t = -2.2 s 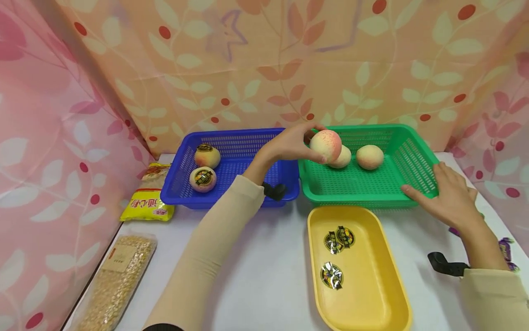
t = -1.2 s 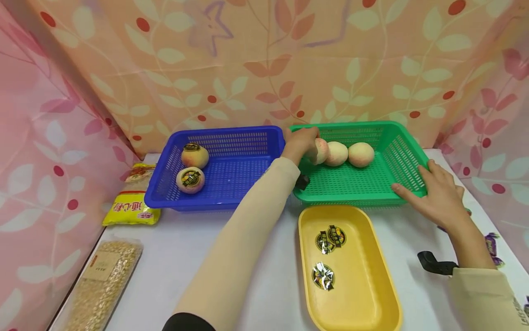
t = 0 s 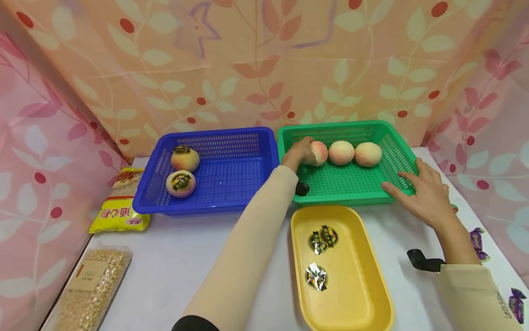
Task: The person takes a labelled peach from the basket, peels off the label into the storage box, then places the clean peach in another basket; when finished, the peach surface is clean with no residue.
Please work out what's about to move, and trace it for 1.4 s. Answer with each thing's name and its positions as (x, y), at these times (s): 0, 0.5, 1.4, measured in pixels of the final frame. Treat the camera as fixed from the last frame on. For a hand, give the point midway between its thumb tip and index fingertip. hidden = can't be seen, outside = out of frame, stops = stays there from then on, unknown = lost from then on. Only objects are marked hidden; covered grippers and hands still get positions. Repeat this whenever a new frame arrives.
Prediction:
left hand: (317, 151) (316, 150) (322, 133)

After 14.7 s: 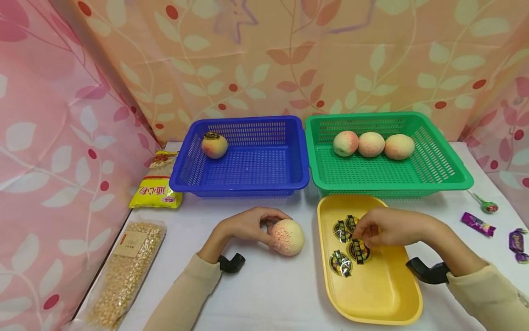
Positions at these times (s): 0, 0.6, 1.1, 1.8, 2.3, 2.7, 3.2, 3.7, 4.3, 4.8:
red-speckled cream peach: (286, 237) (286, 238) (286, 237) (286, 241) (288, 244) (302, 209) (353, 158) (373, 145) (385, 158) (379, 166)
left hand: (284, 237) (284, 237) (284, 237) (284, 242) (287, 243) (303, 210) (354, 157) (375, 144) (386, 156) (382, 164)
right hand: (360, 246) (361, 249) (368, 250) (402, 181) (445, 160) stops

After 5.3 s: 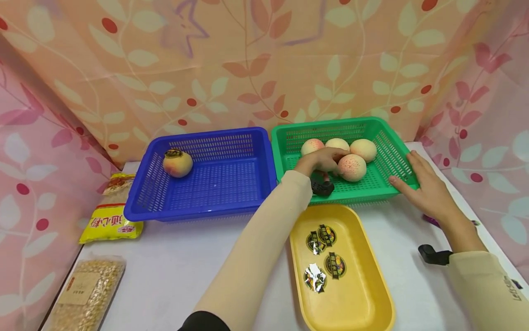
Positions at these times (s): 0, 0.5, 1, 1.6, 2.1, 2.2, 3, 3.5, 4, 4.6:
left hand: (348, 162) (348, 158) (345, 151) (308, 136) (239, 152) (226, 157) (162, 174) (145, 182) (142, 192) (139, 190)
right hand: (402, 165) (402, 165) (402, 165) (403, 166) (404, 164) (403, 163) (340, 149) (291, 158) (228, 143) (195, 139)

